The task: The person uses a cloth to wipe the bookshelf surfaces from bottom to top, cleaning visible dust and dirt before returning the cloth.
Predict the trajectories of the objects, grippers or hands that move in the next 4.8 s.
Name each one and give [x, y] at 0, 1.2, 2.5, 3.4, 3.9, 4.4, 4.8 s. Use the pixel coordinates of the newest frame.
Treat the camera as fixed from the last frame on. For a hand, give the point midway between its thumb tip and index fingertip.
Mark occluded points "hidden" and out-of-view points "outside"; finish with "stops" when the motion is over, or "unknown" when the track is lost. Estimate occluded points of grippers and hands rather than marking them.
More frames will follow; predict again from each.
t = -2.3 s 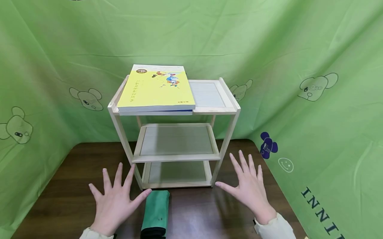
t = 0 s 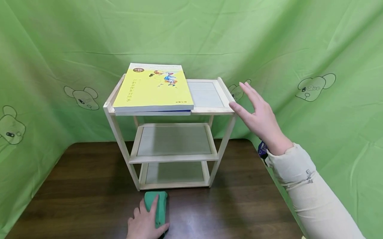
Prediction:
green cloth with black trim: [157, 208] [158, 207] [158, 206] [159, 194] [157, 182] [157, 175] [158, 174]
left hand: [166, 213] [164, 216] [164, 215] [165, 200] [163, 187] [163, 178] [165, 176]
right hand: [241, 92] [226, 83] [224, 88] stops

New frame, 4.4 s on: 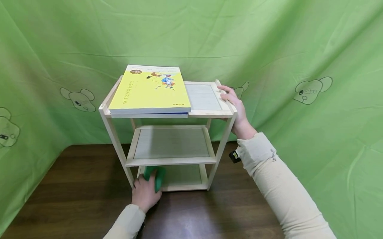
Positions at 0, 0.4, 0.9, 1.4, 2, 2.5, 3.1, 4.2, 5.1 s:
green cloth with black trim: [154, 178] [155, 177] [154, 177] [153, 177] [154, 177] [157, 178] [163, 178] [172, 177] [180, 177]
left hand: [160, 181] [162, 178] [164, 181] [161, 186] [163, 187] [166, 188] [172, 188] [182, 188] [190, 188]

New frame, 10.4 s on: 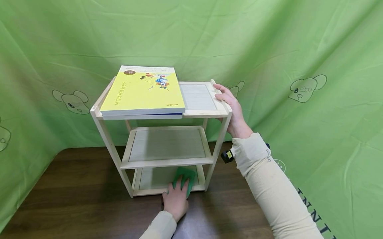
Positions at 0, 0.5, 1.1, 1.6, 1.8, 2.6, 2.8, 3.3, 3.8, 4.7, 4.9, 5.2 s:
green cloth with black trim: [184, 180] [181, 179] [178, 180] [177, 180] [176, 180] [174, 180] [173, 180] [171, 181] [170, 180] [164, 181] [161, 182] [158, 182]
left hand: [191, 190] [187, 190] [185, 191] [184, 191] [183, 191] [180, 191] [180, 191] [178, 191] [177, 191] [171, 191] [168, 192] [166, 192]

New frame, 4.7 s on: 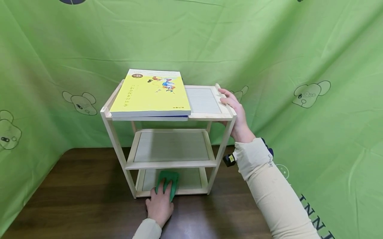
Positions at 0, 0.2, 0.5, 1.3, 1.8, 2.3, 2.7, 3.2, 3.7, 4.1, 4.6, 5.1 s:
green cloth with black trim: [168, 183] [165, 183] [161, 183] [155, 184] [154, 184] [151, 184] [150, 184] [151, 184] [153, 183] [160, 182] [168, 182] [175, 181]
left hand: [174, 193] [171, 194] [169, 193] [164, 193] [162, 192] [159, 193] [158, 192] [160, 192] [162, 191] [169, 191] [177, 191] [185, 191]

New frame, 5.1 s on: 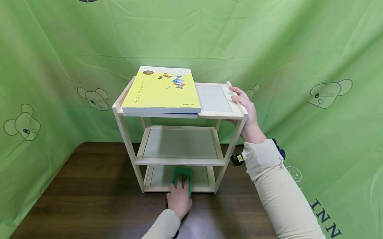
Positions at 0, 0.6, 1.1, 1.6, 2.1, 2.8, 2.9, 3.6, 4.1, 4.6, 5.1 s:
green cloth with black trim: [183, 179] [192, 179] [200, 179] [206, 181] [209, 181] [214, 180] [216, 181] [221, 181] [224, 179] [226, 178] [227, 174]
left hand: [192, 188] [202, 189] [208, 189] [211, 190] [210, 181] [215, 174] [216, 173] [221, 176] [228, 174] [239, 176] [236, 171]

